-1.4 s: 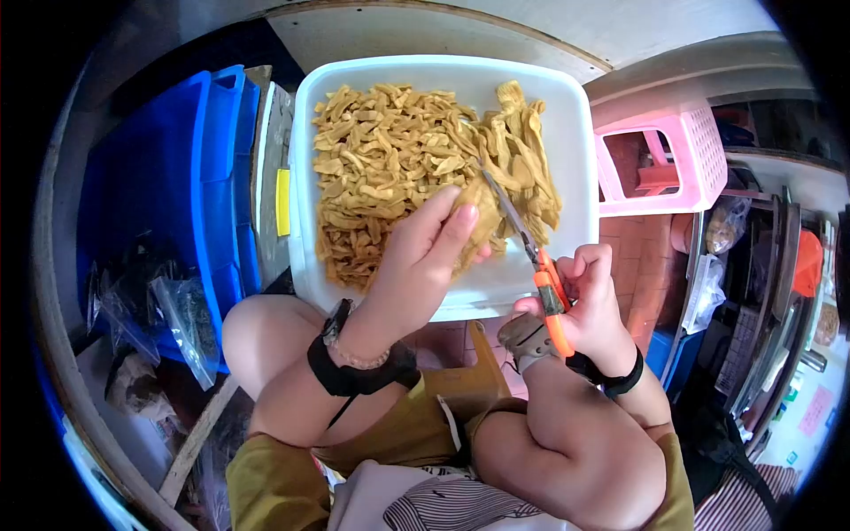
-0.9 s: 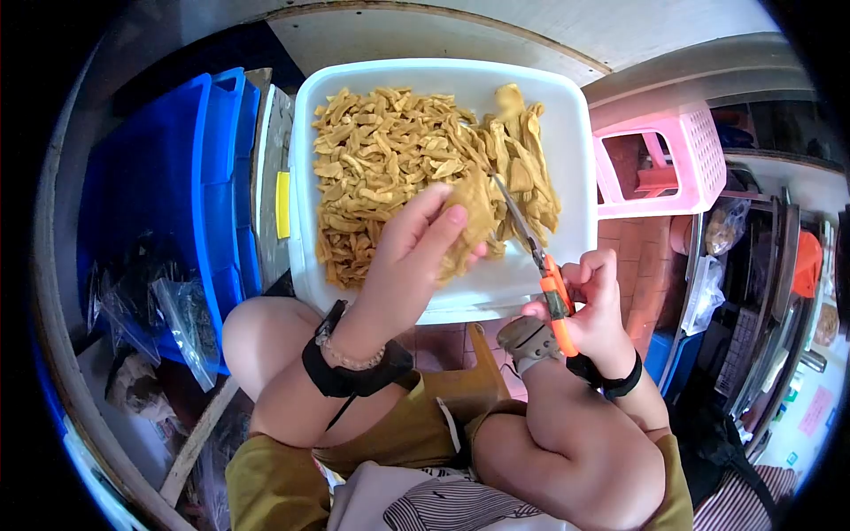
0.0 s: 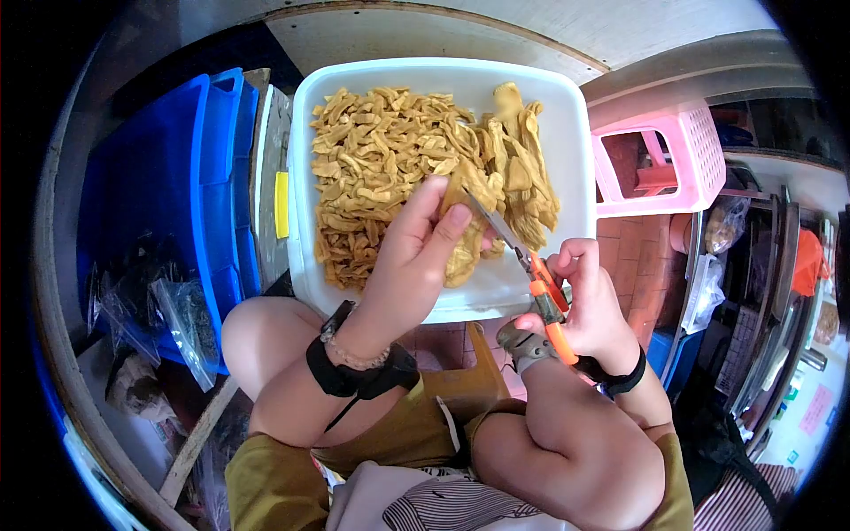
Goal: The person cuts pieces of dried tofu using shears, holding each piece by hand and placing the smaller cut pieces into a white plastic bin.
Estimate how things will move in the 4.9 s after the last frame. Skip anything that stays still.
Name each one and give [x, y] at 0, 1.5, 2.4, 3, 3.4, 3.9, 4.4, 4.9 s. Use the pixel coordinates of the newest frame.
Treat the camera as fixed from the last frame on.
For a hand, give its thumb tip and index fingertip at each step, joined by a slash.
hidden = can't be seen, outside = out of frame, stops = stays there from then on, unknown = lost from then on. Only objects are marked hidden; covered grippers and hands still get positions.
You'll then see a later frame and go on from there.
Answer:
orange-handled shears: [529, 263] [528, 259] [521, 255] [541, 254] [528, 259] [521, 261] [512, 260] [516, 246]
piece of dried tofu: [465, 228] [454, 216] [487, 234] [452, 213] [460, 221] [461, 216] [453, 215] [483, 224]
left hand: [466, 203]/[484, 187] [452, 197]/[469, 200] [491, 232]/[496, 233] [452, 193]/[463, 177] [466, 198]/[469, 196] [463, 203]/[460, 199] [446, 192]/[452, 181] [483, 215]/[488, 213]
right hand: [512, 326]/[562, 255] [513, 322]/[566, 263] [498, 317]/[547, 253] [521, 312]/[571, 261] [511, 322]/[560, 257] [507, 320]/[554, 259] [501, 312]/[555, 270] [495, 306]/[542, 224]

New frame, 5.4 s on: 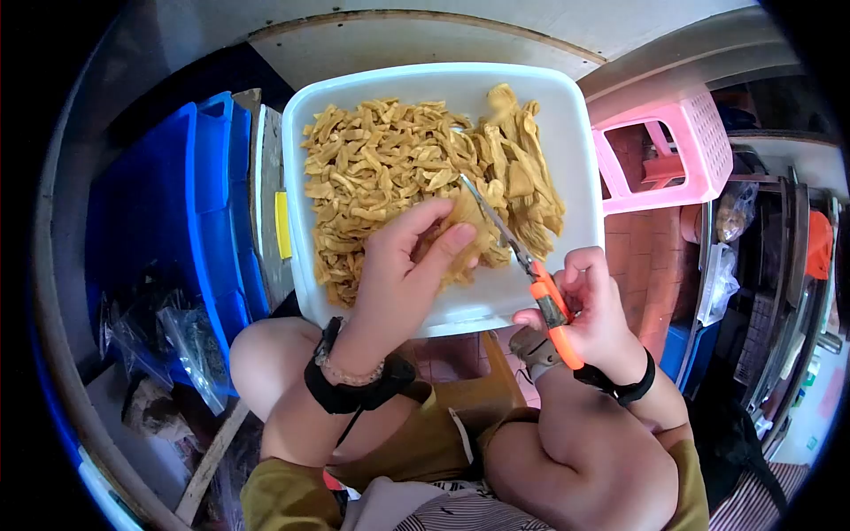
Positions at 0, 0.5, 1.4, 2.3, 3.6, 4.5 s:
orange-handled shears: [529, 264] [530, 274] [527, 270] [558, 259] [523, 267] [527, 276]
piece of dried tofu: [466, 226] [458, 218] [464, 230] [461, 224] [457, 244] [468, 259]
left hand: [459, 223]/[461, 211] [457, 217]/[448, 189] [471, 236]/[458, 223] [461, 224]/[454, 207] [461, 229]/[437, 222] [467, 239]/[440, 229]
right hand: [517, 318]/[564, 276] [519, 339]/[564, 261] [510, 334]/[559, 277] [536, 311]/[587, 263] [510, 340]/[553, 263] [510, 343]/[548, 276]

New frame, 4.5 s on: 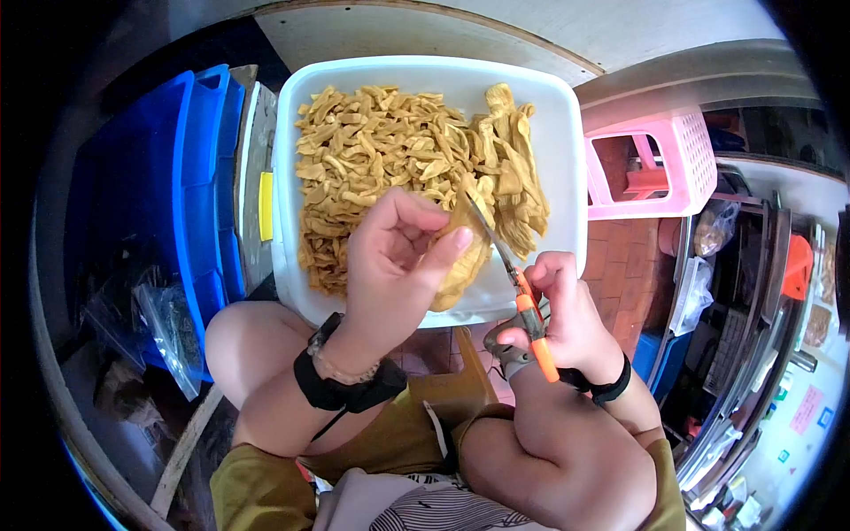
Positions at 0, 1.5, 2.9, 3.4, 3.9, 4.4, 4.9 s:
piece of dried tofu: [465, 250] [441, 230] [467, 245] [455, 230] [453, 245] [423, 195] [439, 216]
left hand: [465, 230]/[439, 218] [463, 227]/[458, 210] [474, 238]/[462, 221] [464, 226]/[452, 212] [466, 247]/[469, 222] [436, 196]/[434, 182] [459, 215]/[442, 201]
right hand: [495, 337]/[536, 273] [513, 322]/[565, 277] [497, 330]/[545, 255] [502, 334]/[557, 269] [505, 339]/[551, 267] [509, 321]/[560, 276] [500, 325]/[542, 263]

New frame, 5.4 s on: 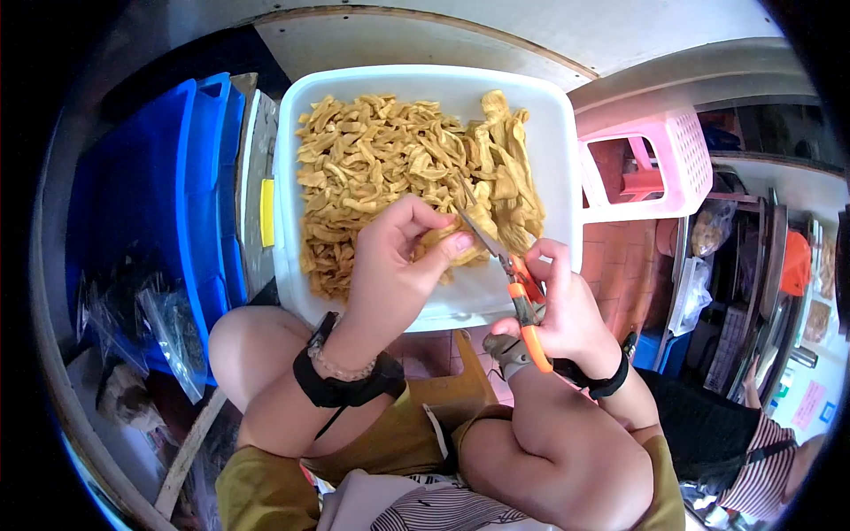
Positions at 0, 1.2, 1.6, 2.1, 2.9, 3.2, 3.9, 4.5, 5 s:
piece of dried tofu: [452, 239] [441, 228] [417, 200] [423, 215] [438, 232] [438, 226] [420, 202] [448, 236] [432, 212]
left hand: [464, 234]/[447, 225] [454, 226]/[440, 211] [429, 196]/[415, 182] [446, 213]/[427, 195] [458, 230]/[447, 217] [453, 218]/[439, 208] [436, 202]/[420, 182] [466, 237]/[454, 221] [442, 210]/[433, 201]
right hand: [491, 327]/[534, 254] [493, 315]/[539, 272] [490, 331]/[537, 269] [488, 328]/[531, 265] [477, 310]/[534, 269] [489, 314]/[539, 267] [487, 312]/[542, 271] [474, 323]/[525, 268] [477, 314]/[529, 272]

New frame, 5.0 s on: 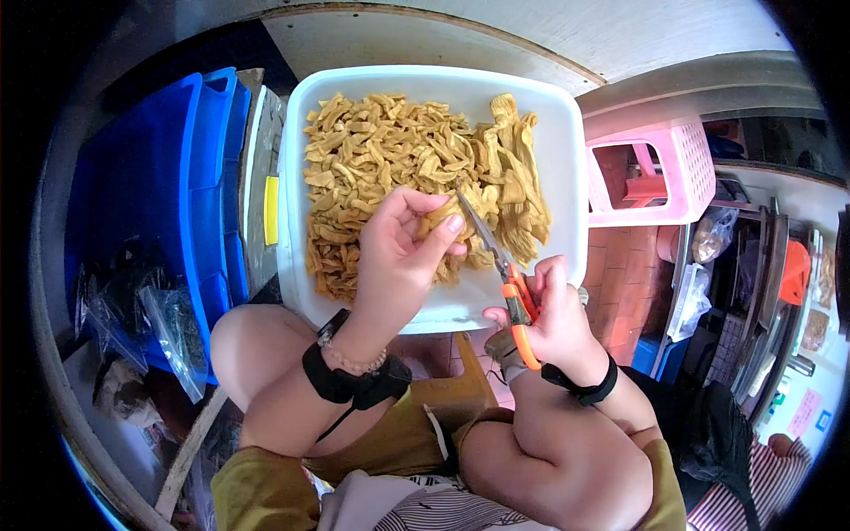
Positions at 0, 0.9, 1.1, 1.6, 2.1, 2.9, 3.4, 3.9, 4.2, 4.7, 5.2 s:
orange-handled shears: [503, 264] [508, 264] [509, 268] [509, 279] [508, 273] [505, 267] [521, 266] [510, 250] [513, 252] [536, 255] [516, 302]
piece of dried tofu: [444, 216] [461, 238] [459, 236] [454, 211] [465, 235] [440, 204] [463, 226] [440, 198] [436, 204] [435, 199] [496, 257]
left hand: [454, 214]/[445, 205] [476, 239]/[467, 224] [473, 236]/[470, 222] [447, 211]/[444, 196] [475, 235]/[470, 219] [452, 210]/[441, 182] [475, 235]/[463, 201] [446, 209]/[434, 171] [443, 214]/[433, 170] [427, 222]/[419, 163] [492, 304]/[481, 229]
right hand: [484, 318]/[536, 278] [492, 321]/[543, 275] [492, 333]/[539, 272] [495, 345]/[528, 277] [493, 337]/[528, 279] [491, 322]/[537, 271] [502, 304]/[535, 260] [519, 294]/[539, 259] [526, 293]/[547, 263] [567, 290]/[610, 264] [565, 324]/[594, 282]

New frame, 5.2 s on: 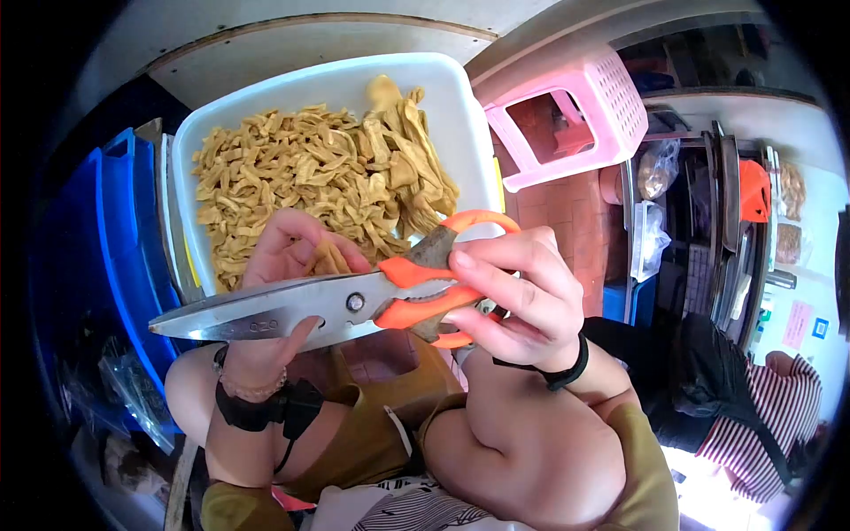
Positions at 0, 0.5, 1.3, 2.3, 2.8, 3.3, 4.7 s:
orange-handled shears: [372, 300] [377, 282] [372, 271] [398, 252] [383, 254] [367, 255] [402, 249]
piece of dried tofu: [329, 259] [331, 244] [354, 293] [345, 269] hidden hidden [279, 199]
left hand: [327, 313]/[317, 232] [337, 287]/[317, 232] [342, 277]/[330, 234] [340, 270]/[334, 212] unknown
right hand: [446, 311]/[457, 257] [454, 307]/[463, 246] [451, 283]/[469, 253] [430, 291]/[440, 243] unknown

